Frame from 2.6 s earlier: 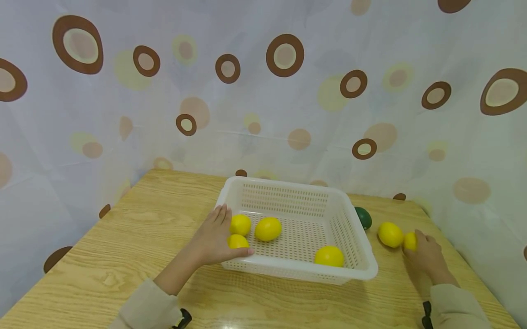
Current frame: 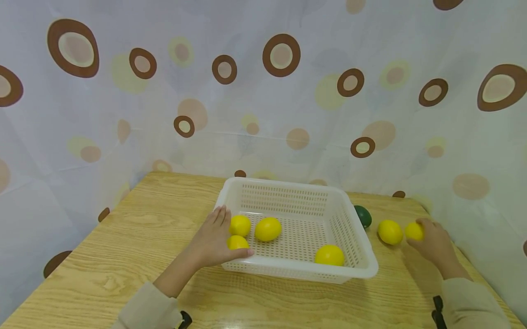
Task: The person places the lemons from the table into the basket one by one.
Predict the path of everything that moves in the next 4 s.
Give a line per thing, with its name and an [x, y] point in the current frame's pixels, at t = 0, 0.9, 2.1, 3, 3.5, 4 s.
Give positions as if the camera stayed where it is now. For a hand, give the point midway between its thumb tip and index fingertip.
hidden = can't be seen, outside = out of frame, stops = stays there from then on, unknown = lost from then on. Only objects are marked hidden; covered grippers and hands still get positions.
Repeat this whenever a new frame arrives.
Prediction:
yellow lemon: [415, 232] [400, 226] [385, 220] [379, 213] [375, 210] [369, 209]
right hand: [413, 228] [398, 222] [383, 216] [378, 208] [373, 206] [367, 206]

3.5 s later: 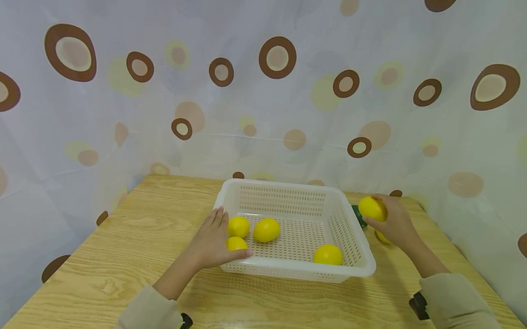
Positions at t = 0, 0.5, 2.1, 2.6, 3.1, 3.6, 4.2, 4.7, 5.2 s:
yellow lemon: [372, 209] [366, 208] [343, 215] [336, 221] [332, 228] [332, 230] [324, 237] stops
right hand: [370, 205] [364, 205] [341, 212] [335, 218] [331, 225] [329, 228] [332, 219] [345, 211] [353, 211]

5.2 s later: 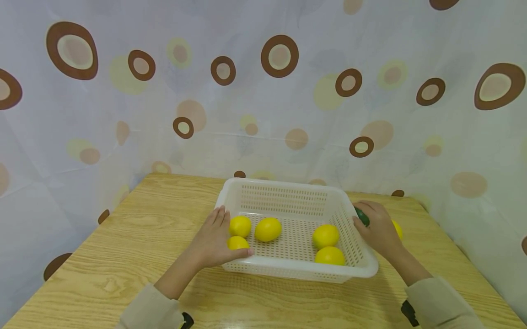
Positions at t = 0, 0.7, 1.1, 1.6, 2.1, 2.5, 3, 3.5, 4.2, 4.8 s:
right hand: [355, 211] [364, 209] [370, 208] [373, 209] [378, 210] [378, 212] [380, 214] [384, 218] stops

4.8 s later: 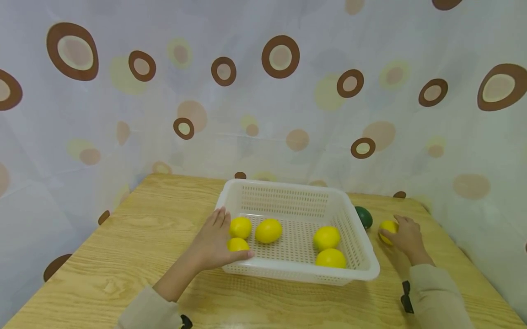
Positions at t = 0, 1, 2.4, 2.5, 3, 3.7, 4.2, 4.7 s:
yellow lemon: [390, 233] [388, 230] [391, 230] [391, 229] [389, 226] stops

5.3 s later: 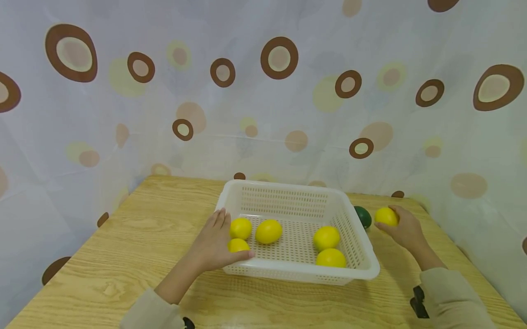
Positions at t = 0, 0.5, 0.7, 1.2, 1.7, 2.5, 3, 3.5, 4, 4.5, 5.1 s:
yellow lemon: [386, 218] [385, 217] [383, 216] [379, 213] [375, 210] [369, 207] [363, 205] [358, 205] [351, 207] [343, 210] [336, 213]
right hand: [384, 213] [382, 212] [380, 211] [375, 207] [373, 205] [367, 201] [362, 201] [356, 202] [348, 204] [341, 207] [334, 209]

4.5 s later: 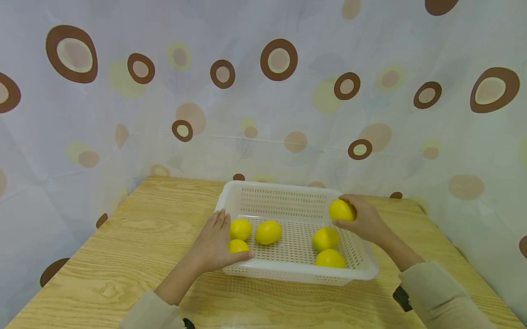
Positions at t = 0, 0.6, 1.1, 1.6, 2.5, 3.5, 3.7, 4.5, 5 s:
yellow lemon: [343, 211] [336, 214] [329, 219] [321, 227] [311, 241] [301, 255] stops
right hand: [340, 208] [334, 210] [327, 214] [318, 223] [308, 238] [304, 246] [307, 241] [331, 220] [341, 215]

